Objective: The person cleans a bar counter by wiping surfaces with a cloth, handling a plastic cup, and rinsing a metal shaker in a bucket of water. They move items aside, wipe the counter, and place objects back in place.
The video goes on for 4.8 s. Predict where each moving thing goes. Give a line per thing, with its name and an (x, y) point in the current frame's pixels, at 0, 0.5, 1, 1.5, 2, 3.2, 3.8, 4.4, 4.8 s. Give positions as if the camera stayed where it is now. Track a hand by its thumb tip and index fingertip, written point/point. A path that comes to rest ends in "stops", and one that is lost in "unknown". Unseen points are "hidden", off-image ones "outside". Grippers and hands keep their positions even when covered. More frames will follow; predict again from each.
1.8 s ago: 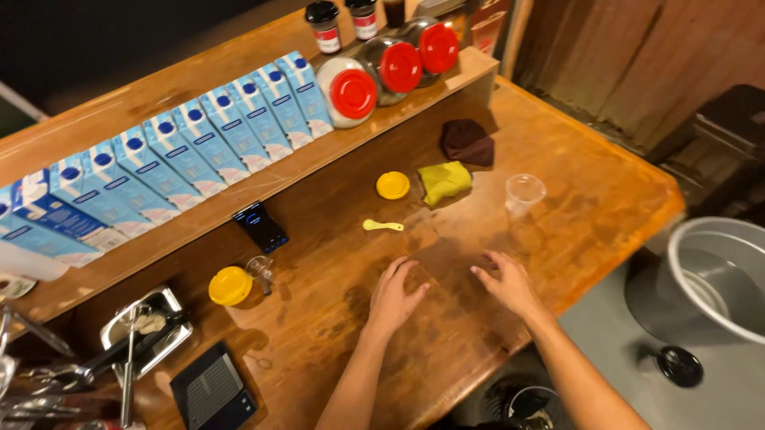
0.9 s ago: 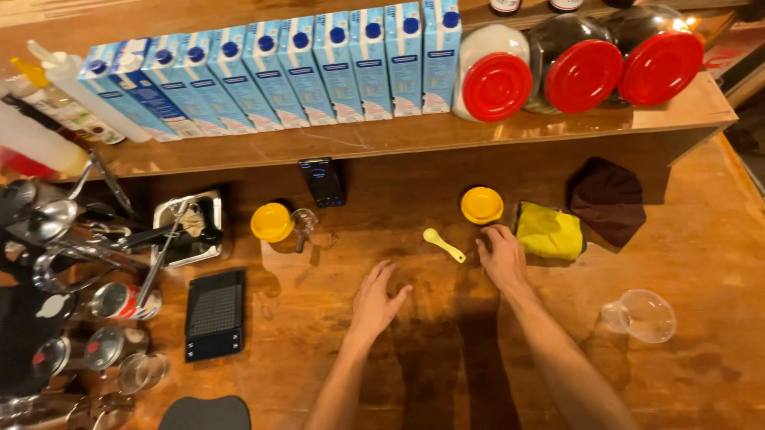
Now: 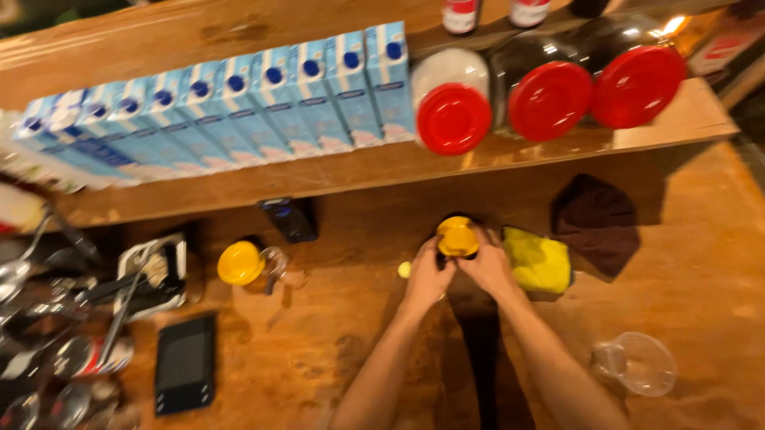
small yellow bowl: (457, 236) (405, 256) (307, 301) (233, 310) (216, 274) (227, 251) (231, 255) stops
left hand: (451, 260)/(438, 234) (388, 296)/(373, 267) (250, 357)/(234, 329) (187, 369)/(177, 341) (182, 342)/(175, 318) (199, 316)/(197, 290) (198, 329)/(196, 302) (272, 309)/(268, 288) (297, 314)/(290, 287)
right hand: (457, 258)/(471, 223) (397, 283)/(418, 270) (294, 336)/(314, 321) (211, 345)/(241, 329) (198, 301)/(224, 289) (213, 272)/(233, 258) (216, 308)/(233, 293) (294, 333)/(312, 321) (355, 327)/(373, 312)

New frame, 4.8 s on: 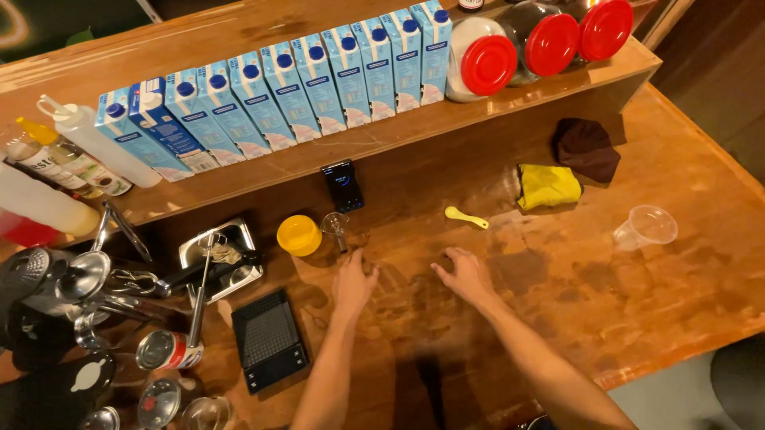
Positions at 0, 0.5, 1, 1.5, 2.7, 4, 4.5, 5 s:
yellow measuring spoon: (466, 217) (466, 217) (456, 218) (409, 221) (304, 235) (310, 245) stops
left hand: (376, 267)/(361, 248) (442, 250)/(428, 230) (439, 248)/(425, 228) (388, 265)/(369, 246) (291, 281)/(270, 263) (273, 341)/(251, 319) (437, 320)/(419, 287) (546, 346)/(532, 307)
right hand: (434, 265)/(445, 251) (479, 245)/(486, 229) (468, 229)/(468, 216) (420, 233)/(421, 224) (303, 244)/(307, 234) (300, 322)/(301, 295) (464, 303)/(472, 274) (582, 332)/(595, 307)

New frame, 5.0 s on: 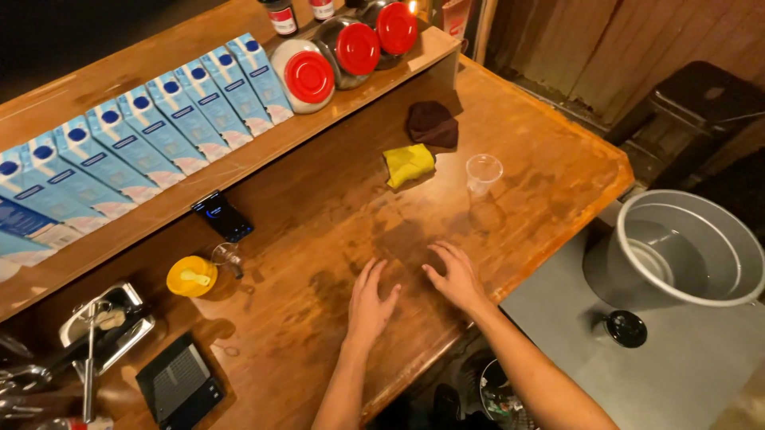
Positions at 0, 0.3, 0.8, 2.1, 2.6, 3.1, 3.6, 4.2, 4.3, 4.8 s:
plain clear plastic cup: (482, 174) (482, 174) (482, 174) (318, 208) (273, 215) stops
left hand: (398, 287)/(381, 260) (432, 268)/(423, 239) (470, 230)/(461, 202) (316, 232)/(294, 218) (275, 246)/(252, 237) (279, 254)/(260, 242) (318, 270)/(305, 251) (431, 308)/(424, 276) (452, 321)/(443, 288) (551, 402)/(548, 360)
right hand: (426, 267)/(432, 245) (464, 256)/(473, 236) (497, 219)/(529, 195) (315, 218)/(320, 190) (269, 225)/(279, 198) (279, 227)/(289, 195) (322, 252)/(327, 227) (453, 294)/(467, 272) (476, 309)/(491, 288) (592, 404)/(615, 385)

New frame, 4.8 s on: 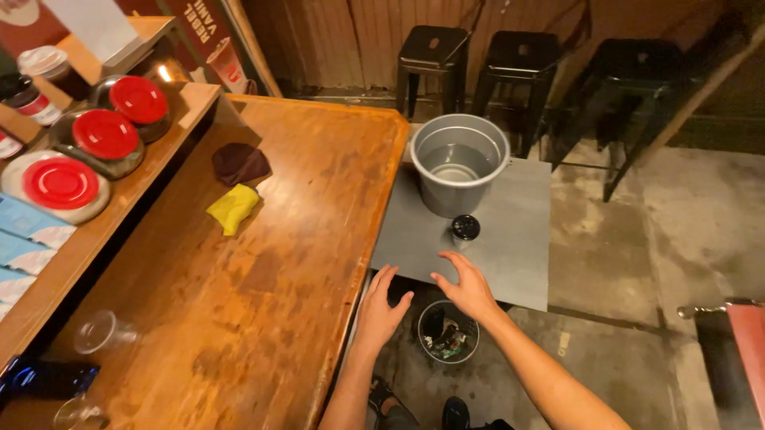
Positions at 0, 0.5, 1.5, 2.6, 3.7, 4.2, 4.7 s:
left hand: (410, 294)/(394, 267) (500, 308)/(492, 277) (671, 279)/(665, 249) (639, 169)/(620, 146) (524, 187)/(495, 180) (492, 217)/(458, 212) (480, 232)/(446, 229)
right hand: (435, 276)/(442, 252) (543, 302)/(558, 285) (724, 285)/(747, 273) (655, 158)/(660, 141) (529, 151)/(513, 138) (498, 191)/(479, 182) (478, 213)/(457, 203)

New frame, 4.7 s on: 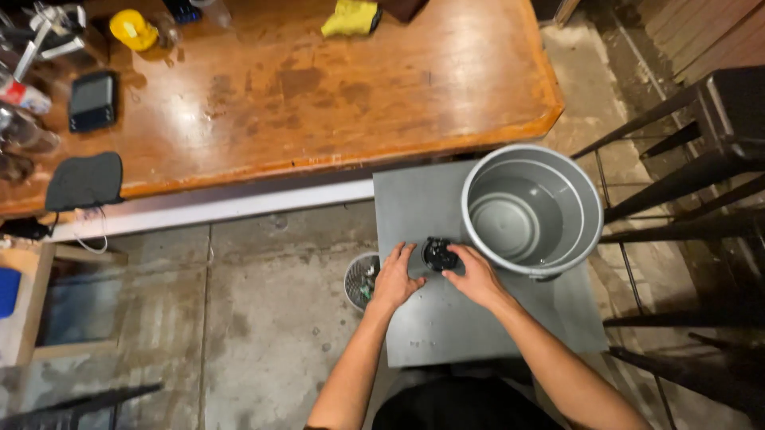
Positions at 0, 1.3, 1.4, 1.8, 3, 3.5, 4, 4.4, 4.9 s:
clear cup with red label: (439, 262) (421, 264) (420, 254) (432, 212) (510, 198) (521, 217) (522, 225) (524, 229) (533, 221)
black cup lid: (440, 253) (421, 251) (420, 244) (437, 203) (531, 187) (540, 207) (544, 217) (541, 222) (554, 214)
left hand: (425, 282)/(412, 243) (414, 279)/(398, 242) (414, 272)/(400, 232) (420, 243)/(406, 195) (561, 228)/(559, 153) (557, 244)/(575, 189) (568, 255)/(582, 204) (558, 259)/(578, 209) (585, 253)/(600, 200)
right hand: (445, 273)/(450, 245) (419, 270)/(429, 228) (417, 265)/(428, 220) (430, 231)/(450, 178) (534, 226)/(554, 172) (547, 248)/(562, 194) (541, 256)/(566, 205) (538, 257)/(564, 208) (547, 249)/(569, 198)

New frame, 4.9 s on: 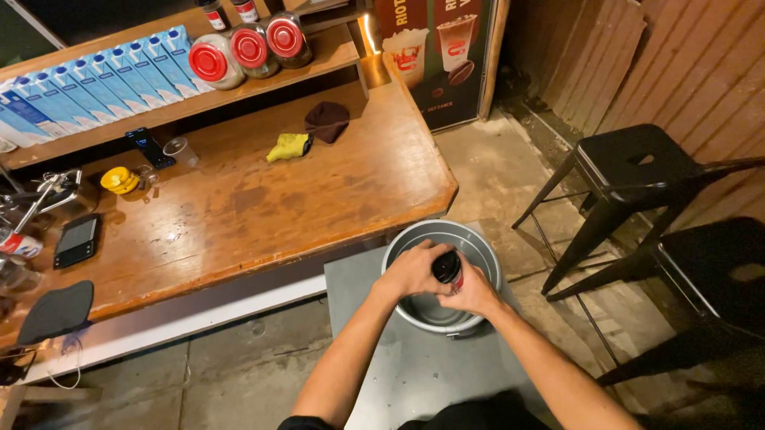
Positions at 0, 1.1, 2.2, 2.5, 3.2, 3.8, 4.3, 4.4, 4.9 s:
clear cup with red label: (453, 278) (436, 279) (458, 275) (456, 270) (439, 269) (415, 272) (413, 277) (415, 281) (422, 290)
black cup lid: (446, 266) (368, 293) (429, 291) (437, 295) (442, 290) (446, 285) (445, 290) (447, 293) (445, 297)
left hand: (449, 291)/(454, 247) (361, 290)/(365, 283) (423, 277)/(417, 260) (443, 288)/(445, 256) (442, 282)/(439, 275) (429, 284)/(400, 255) (420, 294)/(402, 259) (421, 298)/(404, 261) (428, 306)/(407, 275)
right hand: (439, 296)/(449, 251) (428, 303)/(440, 258) (443, 295)/(465, 256) (447, 288)/(467, 253) (416, 276)/(405, 260) (444, 301)/(453, 264) (447, 304)/(452, 268) (450, 301)/(454, 266) (457, 298)/(454, 278)

